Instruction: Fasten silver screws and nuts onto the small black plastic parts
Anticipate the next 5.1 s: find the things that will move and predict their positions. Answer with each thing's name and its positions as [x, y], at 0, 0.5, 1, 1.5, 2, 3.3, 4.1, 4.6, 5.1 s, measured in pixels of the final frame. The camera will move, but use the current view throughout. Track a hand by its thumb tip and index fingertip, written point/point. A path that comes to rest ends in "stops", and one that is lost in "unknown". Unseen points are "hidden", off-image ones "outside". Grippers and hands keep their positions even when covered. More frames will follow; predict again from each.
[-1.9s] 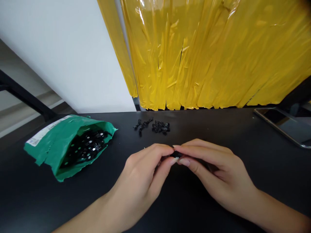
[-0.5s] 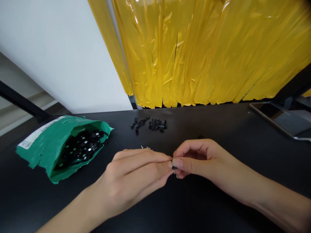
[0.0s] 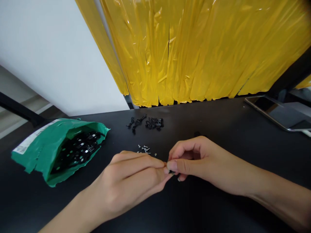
small black plastic part: [172, 170] [175, 171] [172, 172] [173, 168] [172, 170] [169, 162] [169, 164] [169, 166] [170, 169]
left hand: [169, 175]/[168, 182] [171, 175]/[167, 181] [169, 172]/[167, 181] [170, 176]/[165, 182] [170, 175]/[165, 181] [167, 169]/[166, 165] [168, 171]/[173, 169] [167, 174]/[168, 173] [169, 178]/[161, 183]
right hand: [166, 173]/[170, 170] [167, 166]/[171, 169] [167, 170]/[171, 167] [169, 165]/[170, 167] [172, 169]/[172, 165] [168, 167]/[170, 166] [166, 167]/[169, 169] [166, 167]/[170, 170] [172, 167]/[174, 174]

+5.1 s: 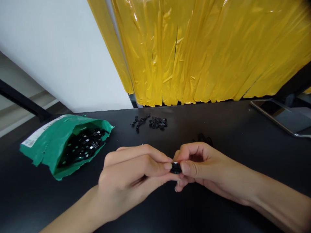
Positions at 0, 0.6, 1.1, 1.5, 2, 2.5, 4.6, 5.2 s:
small black plastic part: [175, 168] [174, 164] [177, 163] [175, 162] [176, 163] [176, 160] stops
left hand: [175, 176]/[167, 181] [169, 168]/[170, 178] unknown
right hand: [178, 166]/[179, 174] [172, 164]/[168, 161] [172, 157]/[168, 157] [171, 162]/[171, 159] [173, 161]/[174, 157] [172, 156]/[172, 157] unknown

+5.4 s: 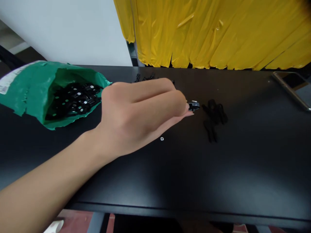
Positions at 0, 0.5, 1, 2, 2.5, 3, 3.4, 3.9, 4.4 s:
small black plastic part: [193, 106] [193, 107] [192, 95] [199, 82] [194, 92] [196, 99] [197, 99] [200, 104] [198, 103]
left hand: [184, 114]/[183, 122] [188, 117]/[182, 119] [191, 103]/[181, 110] [198, 94]/[198, 89] [194, 71]/[191, 85] [203, 90]/[195, 99] [199, 97]/[193, 92] [193, 105]/[194, 112] [191, 102]/[192, 111]
right hand: [169, 232]/[165, 214] outside/[165, 220] [221, 116]/[215, 109] [198, 77]/[190, 75] [197, 93]/[190, 78] [200, 101]/[200, 88] [201, 101]/[205, 89] [206, 106]/[206, 96] [205, 103]/[202, 89]

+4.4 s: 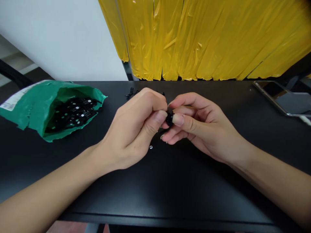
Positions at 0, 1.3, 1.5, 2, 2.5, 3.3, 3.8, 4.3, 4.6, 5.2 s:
small black plastic part: [170, 118] [172, 116] [172, 117] [172, 116] [172, 118] [175, 119] [172, 118] [169, 110] stops
left hand: [165, 117]/[167, 124] [175, 113]/[171, 118] [178, 116]/[171, 120] [171, 110]/[169, 120] [180, 120]/[172, 119] [177, 123]/[175, 124] [174, 114]/[176, 123] [172, 108]/[167, 115] [169, 109]/[169, 115] [168, 112]/[171, 113]
right hand: [174, 118]/[172, 107] [176, 114]/[174, 108] [175, 117]/[175, 110] [175, 116]/[175, 110] [175, 118]/[174, 113] [178, 118]/[179, 112] [175, 116]/[173, 108] [173, 111]/[169, 104] [172, 115]/[167, 105] [165, 119]/[165, 109]

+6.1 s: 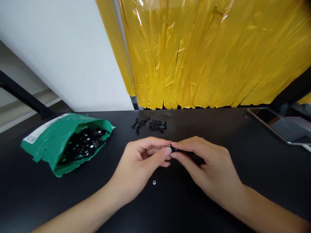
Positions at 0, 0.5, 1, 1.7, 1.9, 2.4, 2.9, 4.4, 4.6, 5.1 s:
small black plastic part: [173, 149] [172, 146] [171, 155] [172, 154] [173, 154] [174, 153] [174, 152] [169, 157] [169, 157] [167, 153]
left hand: [177, 150]/[174, 147] [177, 156]/[169, 147] [172, 149]/[169, 156] [165, 158]/[163, 162] [164, 157]/[161, 160] [160, 145]/[156, 150] [165, 150]/[169, 147] [167, 161]/[170, 157] [165, 159]/[173, 155] [163, 154]/[168, 153]
right hand: [175, 153]/[171, 149] [176, 151]/[170, 146] [175, 155]/[172, 161] [177, 159]/[173, 163] [177, 159]/[173, 162] [180, 154]/[175, 155] [179, 154]/[174, 154] [176, 160]/[178, 166] [175, 160]/[176, 164] [175, 158]/[168, 162]

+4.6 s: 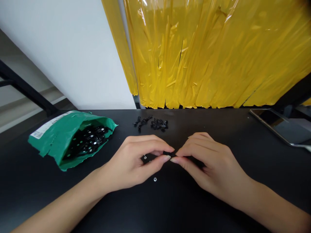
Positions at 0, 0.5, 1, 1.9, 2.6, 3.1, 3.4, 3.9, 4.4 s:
small black plastic part: [170, 154] [168, 151] [173, 149] [147, 123] [158, 133] [160, 139] [160, 140] [161, 141] [164, 148]
small silver nut: [162, 160] [162, 160] [162, 160] [162, 160] [162, 160] hidden hidden hidden [166, 147]
left hand: [166, 157]/[174, 152] [164, 152]/[169, 151] [172, 152]/[177, 150] [147, 124]/[153, 135] [162, 136]/[157, 146] [163, 142]/[158, 151] [163, 144]/[156, 153] [162, 144]/[156, 154] [166, 152]/[159, 164]
right hand: [176, 157]/[177, 162] [176, 155]/[169, 159] [172, 152]/[174, 163] [166, 158]/[160, 161] [169, 155]/[167, 160] [168, 159]/[167, 164] [171, 160]/[168, 164] [171, 153]/[168, 159] [170, 148]/[166, 148]

